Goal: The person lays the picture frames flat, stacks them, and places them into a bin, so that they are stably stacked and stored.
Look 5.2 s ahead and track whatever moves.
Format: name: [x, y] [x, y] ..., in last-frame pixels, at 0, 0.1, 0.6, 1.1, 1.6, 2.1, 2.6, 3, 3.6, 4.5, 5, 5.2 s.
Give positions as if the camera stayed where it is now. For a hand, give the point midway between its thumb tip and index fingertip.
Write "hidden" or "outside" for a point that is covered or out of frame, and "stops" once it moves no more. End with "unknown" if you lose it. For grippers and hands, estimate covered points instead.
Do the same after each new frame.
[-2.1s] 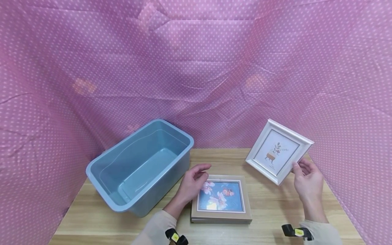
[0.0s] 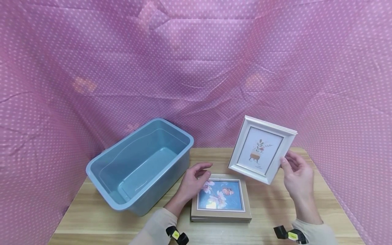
white picture frame with plant print: [262, 150] [260, 150] [252, 151] [245, 154] [238, 157] [235, 159] [232, 163] [231, 163] [234, 162] [236, 160] stops
left hand: [208, 168] [208, 168] [207, 167] [207, 166] [207, 165] [207, 163] [205, 162] [205, 162] [207, 168] [207, 182] stops
right hand: [281, 153] [279, 153] [270, 154] [262, 155] [257, 156] [254, 158] [251, 160] [251, 160] [253, 161] [256, 159] [256, 156] [257, 154]

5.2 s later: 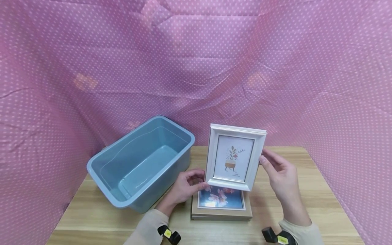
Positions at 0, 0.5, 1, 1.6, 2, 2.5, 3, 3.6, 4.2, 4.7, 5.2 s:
white picture frame with plant print: [235, 157] [233, 158] [233, 160] [232, 161] [231, 161] [231, 161] [233, 163] [230, 165] [231, 168] [229, 171] [227, 174]
left hand: [205, 179] [203, 179] [201, 180] [198, 179] [195, 179] [192, 178] [193, 176] [189, 172] [188, 170] [186, 168] [186, 167]
right hand: [258, 153] [259, 146] [261, 140] [260, 139] [260, 142] [263, 146] [266, 149] [266, 158] [269, 169] [266, 175] [264, 181]

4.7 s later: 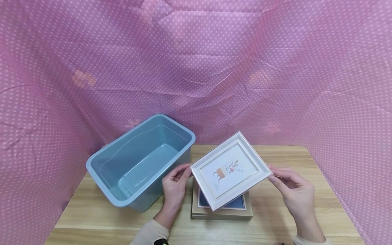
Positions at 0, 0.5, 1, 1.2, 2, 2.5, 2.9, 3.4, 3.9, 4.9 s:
white picture frame with plant print: [230, 171] [228, 173] [227, 176] [228, 177] [226, 178] [226, 179] [226, 180] [225, 183] [223, 186] [222, 189]
right hand: [268, 176] [266, 181] [265, 187] [264, 189] [261, 197] [259, 199] [259, 203] [257, 207] [253, 210] [250, 212]

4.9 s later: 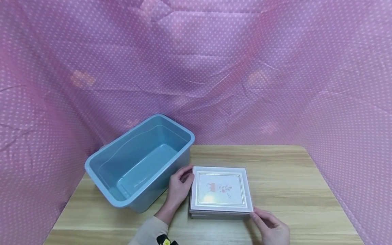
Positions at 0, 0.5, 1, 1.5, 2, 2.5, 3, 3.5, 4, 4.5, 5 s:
left hand: [191, 169] [190, 170] [185, 169] [187, 174] [188, 176] [189, 177] [190, 178] [190, 179] [189, 179] [189, 175] [191, 172]
right hand: [248, 212] [252, 203] [251, 181] [247, 175] [247, 176] [245, 177] [245, 177] [245, 177] [245, 177] [248, 174] [248, 173]

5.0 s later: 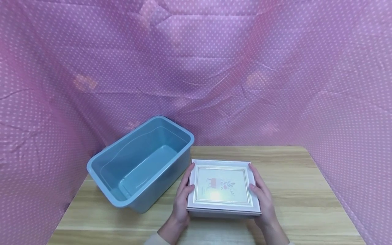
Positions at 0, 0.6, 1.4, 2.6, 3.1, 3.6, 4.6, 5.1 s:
white picture frame with plant print: [223, 185] [222, 182] [220, 172] [210, 154] [202, 151] [194, 149] [179, 146] [176, 146]
stack of picture frames topped by a wooden frame with blue floral print: [223, 216] [222, 213] [221, 205] [213, 191] [207, 187] [200, 185] [187, 181] [184, 180]
right hand: [247, 172] [248, 168] [247, 157] [235, 138] [226, 133] [218, 129] [203, 125] [199, 123]

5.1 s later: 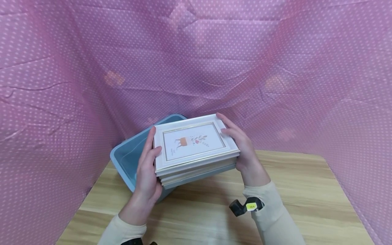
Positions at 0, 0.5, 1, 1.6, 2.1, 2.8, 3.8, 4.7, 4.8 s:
white picture frame with plant print: [194, 142] [198, 139] [201, 136] [199, 133] [196, 131] [178, 130] [160, 134] [154, 135] [154, 135]
stack of picture frames topped by a wooden frame with blue floral print: [199, 174] [204, 172] [207, 169] [206, 167] [203, 164] [187, 160] [170, 161] [167, 161] [166, 161]
left hand: [155, 137] [158, 135] [159, 132] [156, 129] [152, 127] [139, 130] [129, 137] [128, 140] [128, 141]
right hand: [216, 122] [222, 119] [225, 115] [224, 110] [220, 107] [201, 108] [179, 115] [170, 116] [170, 117]

